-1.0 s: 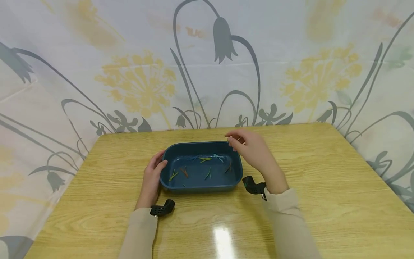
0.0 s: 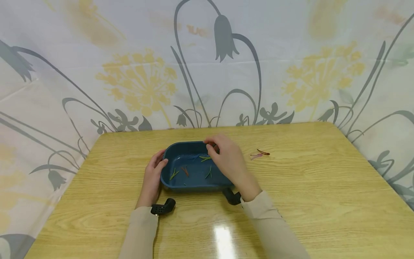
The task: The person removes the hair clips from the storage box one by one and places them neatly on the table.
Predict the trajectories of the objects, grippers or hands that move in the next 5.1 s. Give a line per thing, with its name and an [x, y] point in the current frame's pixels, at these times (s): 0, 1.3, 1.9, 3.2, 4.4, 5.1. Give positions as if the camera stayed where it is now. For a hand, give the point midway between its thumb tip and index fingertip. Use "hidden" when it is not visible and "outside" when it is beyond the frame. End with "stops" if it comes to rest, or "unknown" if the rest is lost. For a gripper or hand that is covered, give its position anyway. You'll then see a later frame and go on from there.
green hair clip: [210, 173] [210, 173] [210, 173] [204, 171] [205, 167] [207, 160]
right hand: [208, 145] [209, 165] [212, 171] [210, 170] [210, 166] [212, 162]

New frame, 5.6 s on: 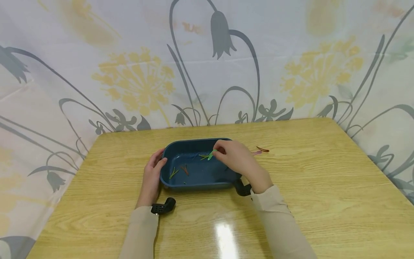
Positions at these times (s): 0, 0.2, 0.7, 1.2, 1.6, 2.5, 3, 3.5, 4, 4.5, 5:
green hair clip: [211, 155] [213, 155] [218, 155] [221, 155] [224, 153] [230, 146] [229, 145] [233, 144] [239, 143] [244, 144] [248, 145]
right hand: [214, 154] [216, 153] [221, 153] [223, 153] [226, 150] [232, 144] [232, 143] [236, 142] [242, 141] [246, 142] [250, 143]

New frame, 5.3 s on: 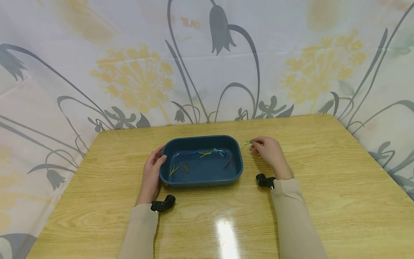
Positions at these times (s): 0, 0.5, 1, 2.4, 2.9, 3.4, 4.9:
right hand: [253, 141] [252, 143] [253, 143] [254, 145] [252, 140] [248, 139] [228, 135]

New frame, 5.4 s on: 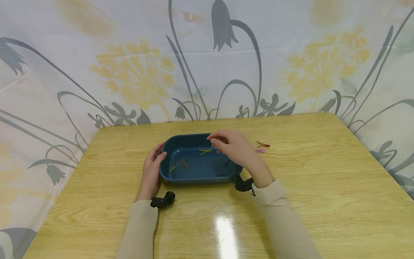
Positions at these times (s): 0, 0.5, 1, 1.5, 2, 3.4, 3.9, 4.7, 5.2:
right hand: [210, 141] [196, 153] [193, 156] [190, 159] [185, 163] [188, 170] [186, 165] [190, 160] [190, 158]

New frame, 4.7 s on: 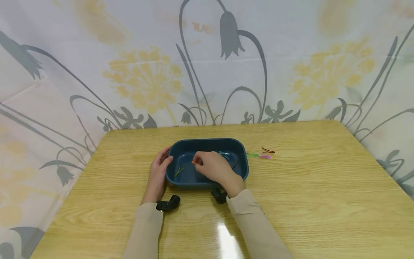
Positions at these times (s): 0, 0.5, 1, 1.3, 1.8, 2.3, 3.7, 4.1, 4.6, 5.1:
orange hair clip: [195, 163] [194, 160] [205, 160] [206, 165] [216, 160] [223, 154] [247, 142] [252, 143] [256, 145] [259, 148]
right hand: [196, 164] [196, 162] [207, 162] [209, 165] [217, 159] [225, 154] [252, 143] [257, 144] [262, 146] [266, 148]

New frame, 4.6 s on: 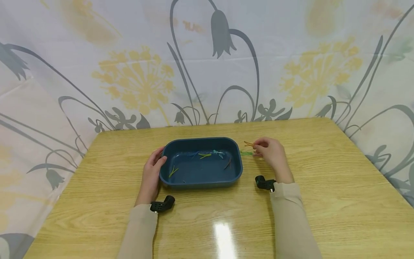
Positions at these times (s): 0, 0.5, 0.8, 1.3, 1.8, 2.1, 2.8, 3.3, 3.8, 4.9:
right hand: [255, 145] [259, 146] [259, 148] [259, 150] [259, 150] [259, 149] [256, 143] [251, 140] [245, 136] [208, 141]

